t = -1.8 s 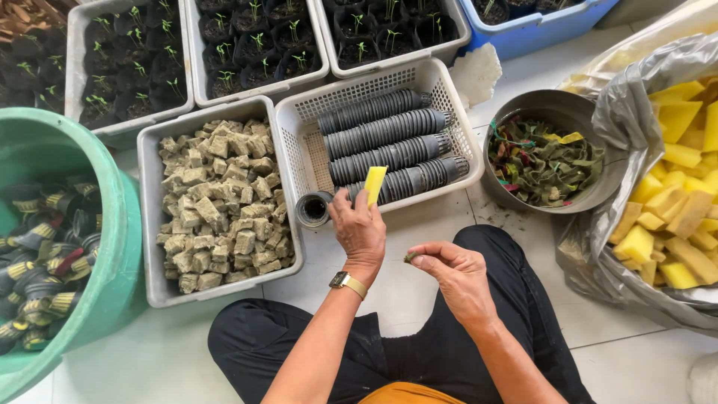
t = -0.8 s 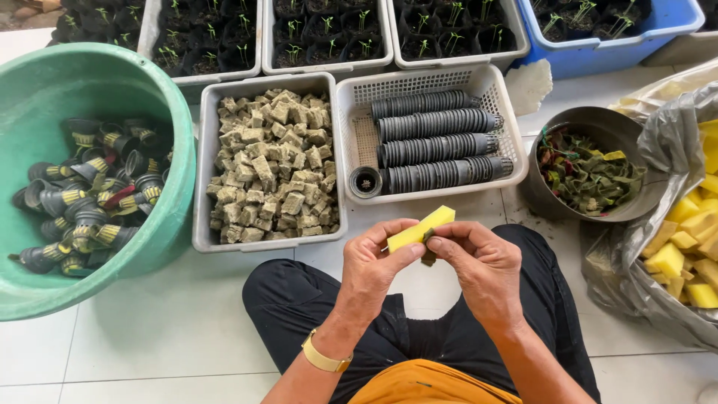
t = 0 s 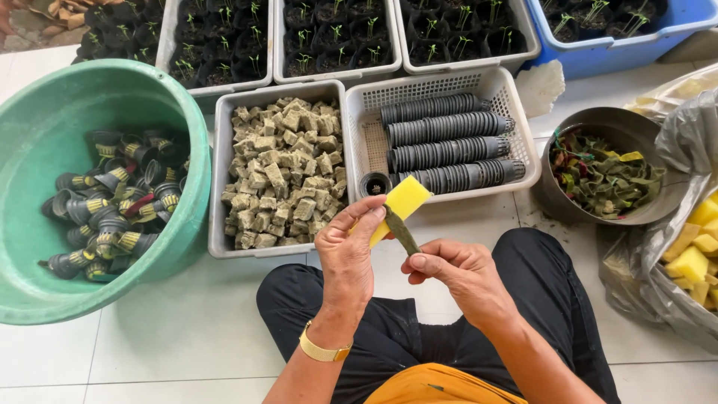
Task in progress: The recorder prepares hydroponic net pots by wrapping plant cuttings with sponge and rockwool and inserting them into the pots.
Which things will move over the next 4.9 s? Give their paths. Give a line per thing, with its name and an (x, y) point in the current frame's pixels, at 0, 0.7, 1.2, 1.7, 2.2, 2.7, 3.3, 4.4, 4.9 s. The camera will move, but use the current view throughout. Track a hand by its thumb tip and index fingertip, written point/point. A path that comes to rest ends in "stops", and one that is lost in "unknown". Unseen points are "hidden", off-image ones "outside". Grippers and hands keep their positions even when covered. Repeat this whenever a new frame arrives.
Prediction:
yellow sponge strip: (397, 206) (389, 260) (321, 270) (256, 265) (294, 231) (339, 234) (350, 230) (376, 250) (376, 255)
dark green wick strip: (401, 231) (387, 265) (322, 278) (259, 273) hidden hidden (354, 233) hidden hidden
beige rockwool cube: hidden hidden hidden (299, 220) (314, 237) (352, 241) (380, 243) (394, 247) (384, 247)
left hand: (378, 211)/(381, 200) (389, 267)/(388, 250) (321, 277)/(313, 255) (252, 273)/(245, 258) (298, 244)/(297, 229) (341, 248)/(343, 229) (352, 243)/(332, 210) (367, 267)/(369, 238) (375, 270)/(372, 234)
right hand: (419, 259)/(409, 260) (405, 274)/(419, 238) (337, 224)/(337, 216) (297, 215)/(297, 208) (325, 229)/(321, 213) (368, 239)/(352, 215) (394, 248)/(384, 223) (403, 251)/(398, 243) (399, 253)/(397, 245)

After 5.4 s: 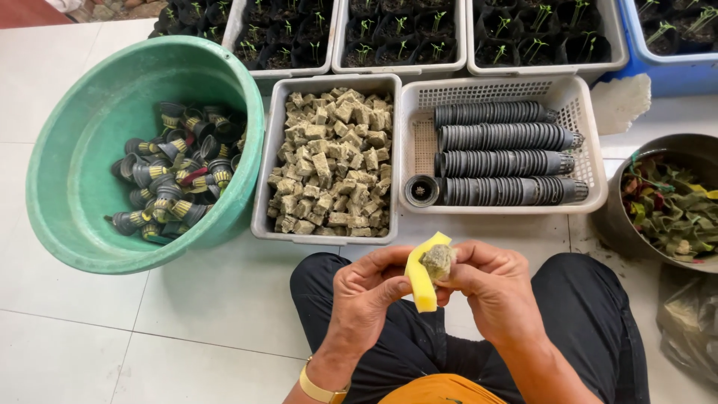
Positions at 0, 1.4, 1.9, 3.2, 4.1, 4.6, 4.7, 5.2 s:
yellow sponge strip: (417, 272) (422, 275) (421, 284) (432, 285) (441, 287) (441, 289) (446, 290) (451, 285)
beige rockwool cube: (438, 261) (419, 268) (415, 285) (426, 285) (430, 294) (427, 291) (429, 295) (435, 290)
left hand: (408, 284)/(409, 244) (417, 296)/(413, 244) (415, 311)/(425, 262) (428, 307)/(430, 269) (433, 310)/(438, 283) (429, 304)/(433, 281) (432, 306)/(437, 284) (458, 309)/(454, 272)
right hand: (448, 266)/(445, 261) (444, 303)/(430, 278) (436, 320)/(426, 291) (449, 319)/(444, 280) (447, 319)/(446, 290) (459, 318)/(461, 289) (462, 310)/(460, 288) (461, 300)/(460, 288)

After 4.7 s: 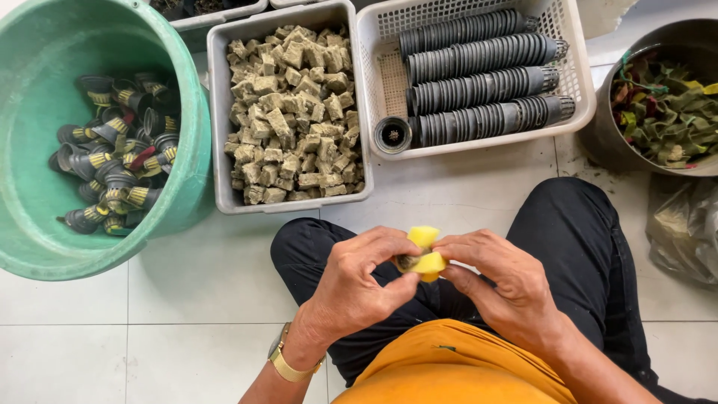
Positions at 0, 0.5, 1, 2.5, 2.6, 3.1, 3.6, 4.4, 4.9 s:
yellow sponge strip: (425, 254) (432, 247) (430, 243) (425, 247) (427, 247) (428, 238) (465, 175) (462, 192) (436, 222)
beige rockwool cube: (407, 261) (415, 254) (415, 249) (419, 248) (422, 247) (426, 236) (473, 166) (483, 184) (435, 219)
black plastic net pot: (392, 135) (392, 135) (392, 135) (392, 135) (392, 135) (392, 135) (392, 135) (437, 206) (442, 221)
left hand: (411, 273)/(414, 249) (439, 273)/(432, 233) (426, 255)/(428, 225) (425, 262)/(422, 238) (426, 264)/(425, 241) (424, 247)/(429, 229) (397, 153)/(381, 99) (449, 235)/(419, 155) (445, 251)/(422, 168)
right hand: (446, 272)/(440, 249) (445, 259)/(443, 247) (434, 256)/(435, 240) (439, 260)/(432, 226) (439, 266)/(428, 225) (436, 248)/(431, 228) (475, 182)/(475, 160) (483, 208)/(495, 171) (447, 238)/(443, 206)

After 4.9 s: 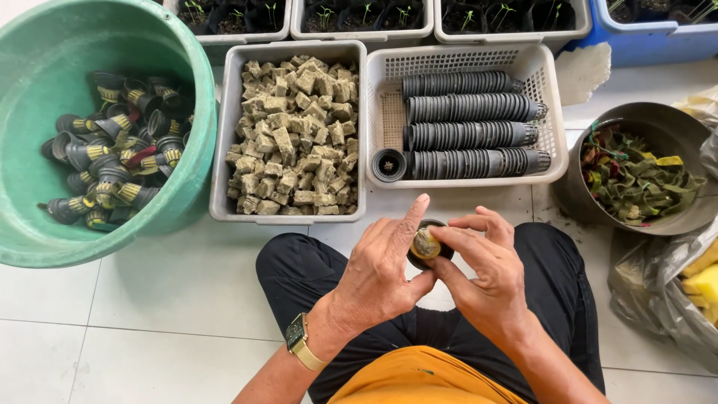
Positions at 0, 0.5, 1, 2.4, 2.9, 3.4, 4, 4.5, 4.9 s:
yellow sponge strip: (425, 245) (451, 255) (461, 257) (469, 270) (457, 273) (447, 274) (432, 274) (423, 267) (424, 280)
beige rockwool cube: (424, 241) (448, 255) hidden hidden hidden hidden (431, 274) (418, 266) (424, 278)
black plastic net pot: (430, 245) (452, 257) (475, 253) (482, 270) (471, 272) (447, 267) (434, 279) (419, 271) (429, 284)
left hand: (431, 271)/(419, 194) (452, 287)/(450, 206) (445, 283)/(438, 248) (444, 279)/(447, 255) (441, 287)/(437, 239) (444, 286)/(445, 256) (436, 290)/(439, 249) (433, 290)/(434, 247) (434, 304)/(438, 262)
right hand: (433, 260)/(432, 230) (458, 270)/(458, 245) (497, 257)/(480, 241) (487, 276)/(473, 264) (482, 275)/(472, 264) (449, 277)/(448, 271) (416, 320)/(442, 268) (433, 334)/(448, 276) (412, 335)/(441, 279)

